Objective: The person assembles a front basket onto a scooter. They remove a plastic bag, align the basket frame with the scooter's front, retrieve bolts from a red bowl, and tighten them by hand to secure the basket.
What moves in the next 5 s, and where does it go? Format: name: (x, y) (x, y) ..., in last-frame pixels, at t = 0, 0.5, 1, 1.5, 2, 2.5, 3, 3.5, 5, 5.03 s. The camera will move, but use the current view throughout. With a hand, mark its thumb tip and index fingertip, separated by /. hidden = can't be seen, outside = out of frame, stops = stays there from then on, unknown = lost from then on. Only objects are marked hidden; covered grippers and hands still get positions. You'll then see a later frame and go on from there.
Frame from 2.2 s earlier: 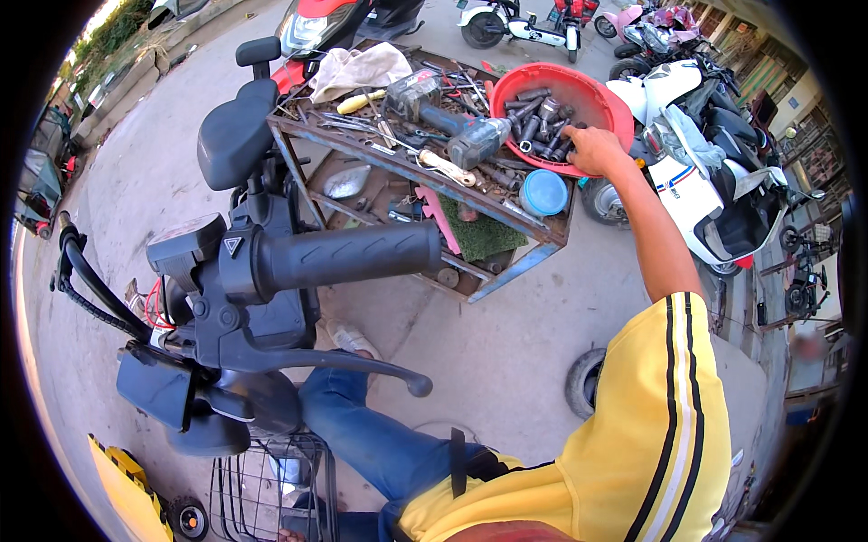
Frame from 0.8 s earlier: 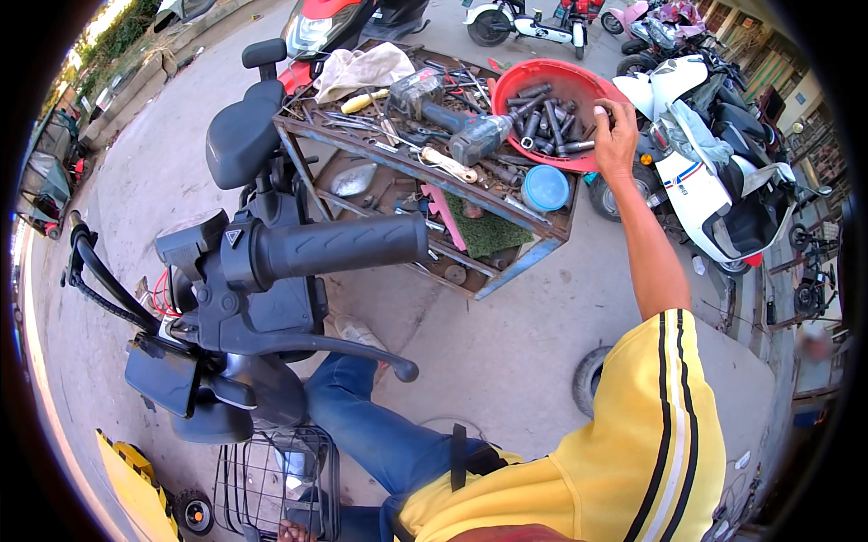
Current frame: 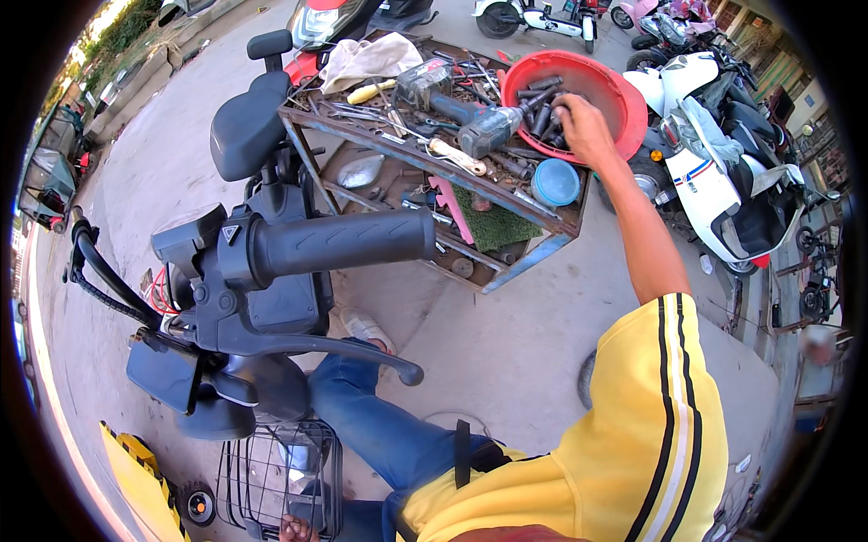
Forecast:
left hand: (283, 525)/(290, 532) (280, 521)/(289, 528) (281, 520)/(289, 526) (281, 521)/(289, 526) (281, 521)/(288, 526) (280, 524)/(287, 527) (281, 522)/(287, 524) (277, 526)/(281, 527) (286, 525)/(286, 515) (286, 525)/(286, 515)
right hand: (558, 110)/(559, 104) (619, 108)/(619, 101) (558, 136)/(555, 131) (564, 123)/(563, 99) (572, 113)/(571, 102) (598, 112)/(598, 106) (546, 112)/(529, 94) (527, 91)/(527, 83) (586, 110)/(582, 86) (586, 113)/(582, 89)

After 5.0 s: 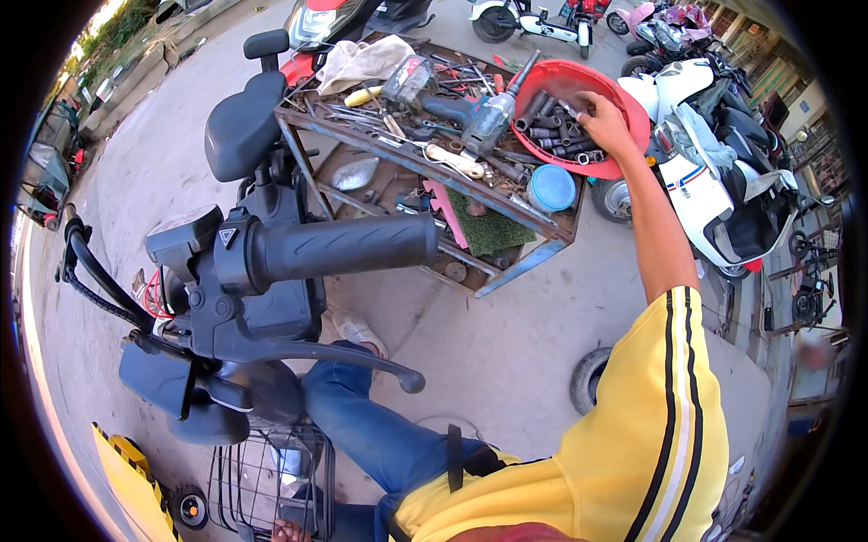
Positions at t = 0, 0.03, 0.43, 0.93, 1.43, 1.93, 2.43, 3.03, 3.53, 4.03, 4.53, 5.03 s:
black wire basket with hinged lid: (271, 482) (272, 484) (272, 483) (271, 483) (272, 481) (272, 480) (270, 479) (272, 481) (271, 482) (269, 497) (269, 514) (266, 510)
metal socket with long driver bit: hidden hidden hidden hidden hidden hidden hidden hidden (584, 91) (554, 229) (352, 530) (309, 519)
left hand: (279, 529)/(278, 518) (279, 529)/(278, 518) (281, 530)/(280, 519) (282, 534)/(281, 523) (284, 536)/(281, 524) (281, 534)/(279, 524) (279, 535)/(276, 523) (275, 529)/(281, 528) (280, 527)/(282, 515) (280, 534)/(283, 509) (306, 522)/(287, 489) (309, 510)/(282, 477)
right hand: (583, 116)/(579, 93) (583, 119)/(579, 96) (587, 122)/(578, 103) (601, 102)/(596, 79) (587, 113)/(586, 87) (579, 118)/(572, 116) (589, 122)/(581, 113) (584, 131)/(584, 118) (588, 89)/(593, 82) (572, 240)/(550, 216) (370, 531)/(350, 526) (314, 522)/(289, 513)

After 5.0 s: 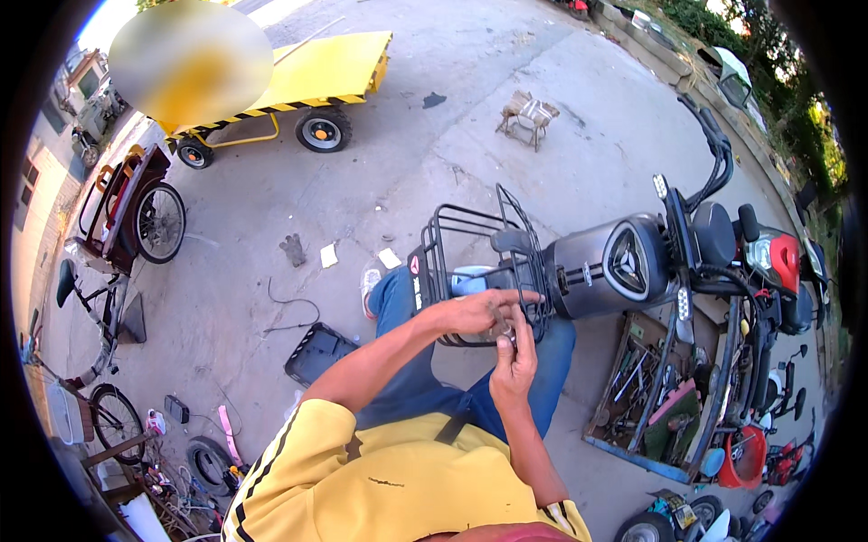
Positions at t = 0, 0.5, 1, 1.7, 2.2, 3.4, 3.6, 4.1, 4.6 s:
black wire basket with hinged lid: (481, 271) (485, 276) (485, 276) (481, 276) (482, 280) (484, 281) (484, 281) (474, 292) (485, 294)
metal socket with long driver bit: (510, 329) (517, 300) (521, 304) (508, 302) (500, 292) (502, 280) (503, 275) (489, 275) (506, 283)
left hand: (502, 326)/(537, 301) (492, 281)/(506, 270) (493, 270)/(508, 266) (492, 260)/(509, 263) (499, 263)/(517, 273) (502, 275)/(510, 281) (503, 276)/(511, 283) (483, 290)/(489, 289) (494, 293)/(496, 292)
right hand: (508, 335)/(515, 309) (520, 314)/(533, 291) (517, 310)/(526, 298) (507, 312)/(513, 303) (504, 304)/(503, 300) (532, 319)/(559, 331) (537, 307)/(556, 293) (587, 307)/(586, 294) (651, 322)/(635, 302)

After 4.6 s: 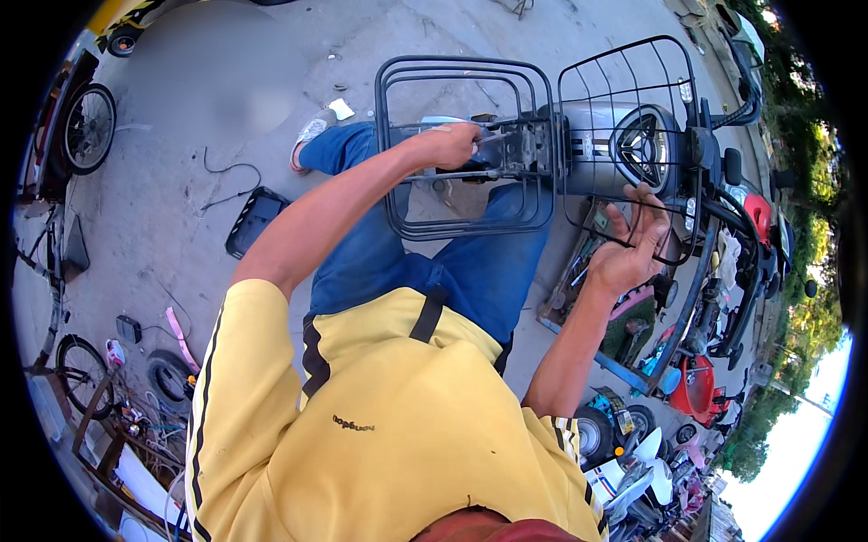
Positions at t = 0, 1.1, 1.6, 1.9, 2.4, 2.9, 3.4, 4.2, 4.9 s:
black wire basket with hinged lid: (468, 146) (503, 158) (507, 161) (507, 161) (490, 159) (479, 157) (505, 159) (504, 171) (509, 165)
metal socket with long driver bit: (488, 138) (526, 160) (542, 163) (546, 162) (535, 160) (529, 163) (498, 147) (481, 150) (482, 146)
left hand: (474, 147)/(474, 147) (501, 177)/(508, 173) (518, 182)/(524, 176) (523, 180)/(531, 177) (527, 160)/(523, 157) (523, 163)/(518, 166) (498, 146)/(496, 148) (486, 139)/(484, 148) (488, 139)/(484, 141)
right hand: (667, 223)/(650, 195) (703, 290)/(694, 263) (705, 293)/(695, 266) (705, 295)/(696, 267) (692, 291)/(680, 265) (662, 282)/(655, 253) (514, 256)/(558, 237) (496, 260)/(522, 236) (534, 245)/(564, 221)

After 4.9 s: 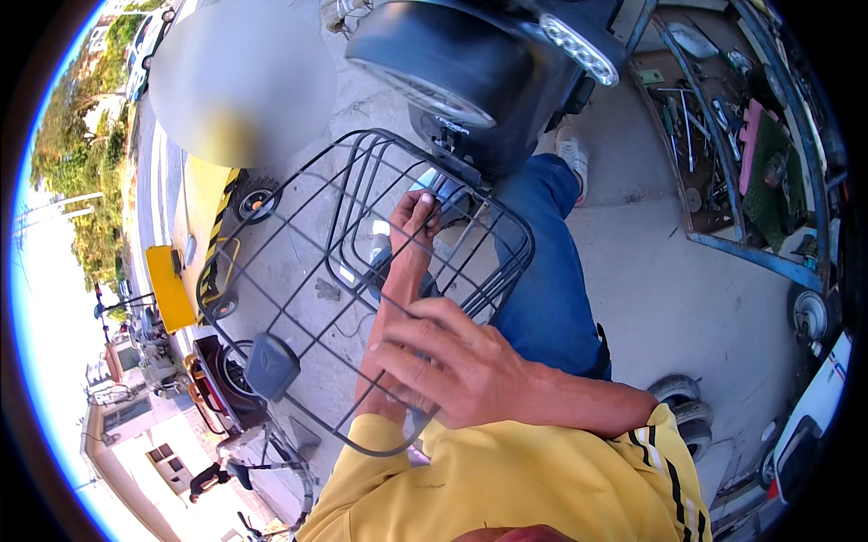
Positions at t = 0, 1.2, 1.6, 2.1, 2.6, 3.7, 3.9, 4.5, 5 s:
black wire basket with hinged lid: (414, 244) (477, 178) (494, 161) (515, 151) (513, 153) (413, 220) (398, 225) (391, 244) (408, 239)
metal socket with long driver bit: (431, 203) (466, 171) (462, 177) hidden hidden hidden hidden (428, 175) (430, 173)
left hand: (426, 195)/(431, 195) (467, 174)/(464, 170) (463, 181)/(463, 178) (466, 192)/(466, 191) (458, 186)/(465, 185) (441, 169)/(448, 160) (442, 172)/(448, 163) (426, 174)/(438, 178) (428, 176)/(439, 178)
right hand: (401, 372)/(389, 344) (781, 80)/(708, 65) unknown

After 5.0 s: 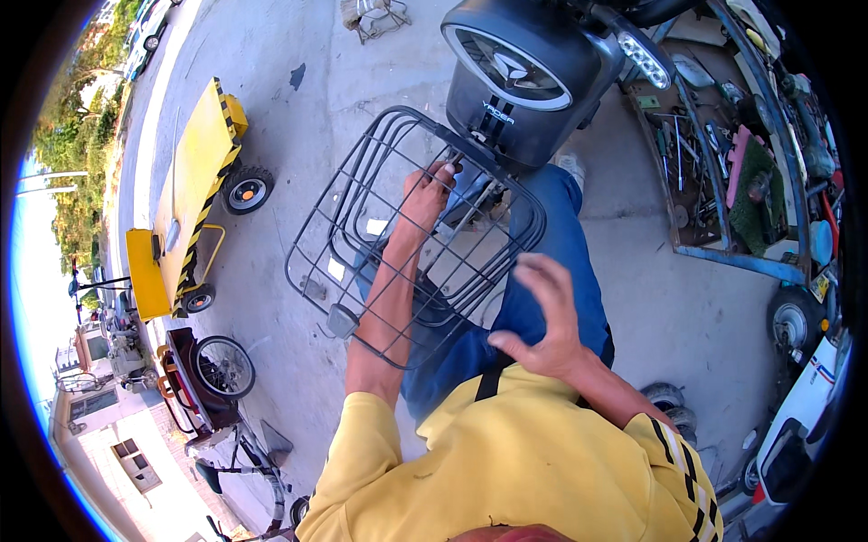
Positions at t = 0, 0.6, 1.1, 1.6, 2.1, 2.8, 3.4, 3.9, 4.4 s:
black wire basket with hinged lid: (423, 228) (419, 226) (422, 217) (425, 224) (421, 231) (424, 234) (417, 212) (428, 203) (441, 203)
metal socket with long driver bit: (452, 165) (449, 164) (447, 163) (436, 165) (429, 163) (422, 164) hidden hidden hidden
left hand: (451, 167)/(459, 172) (448, 165)/(456, 171) (444, 162)/(450, 167) (428, 164)/(442, 171) (426, 162)/(436, 169) (438, 165)/(427, 157) (449, 166)/(445, 155) (464, 152)/(458, 144) (479, 146)/(461, 144)
right hand: (502, 328)/(523, 267) (489, 264)/(501, 239) (485, 270)/(494, 252) (473, 255)/(496, 249) (460, 265)/(483, 254) (503, 239)/(502, 232) (507, 266)/(504, 235) (502, 221)/(483, 199) (480, 136)/(458, 132)

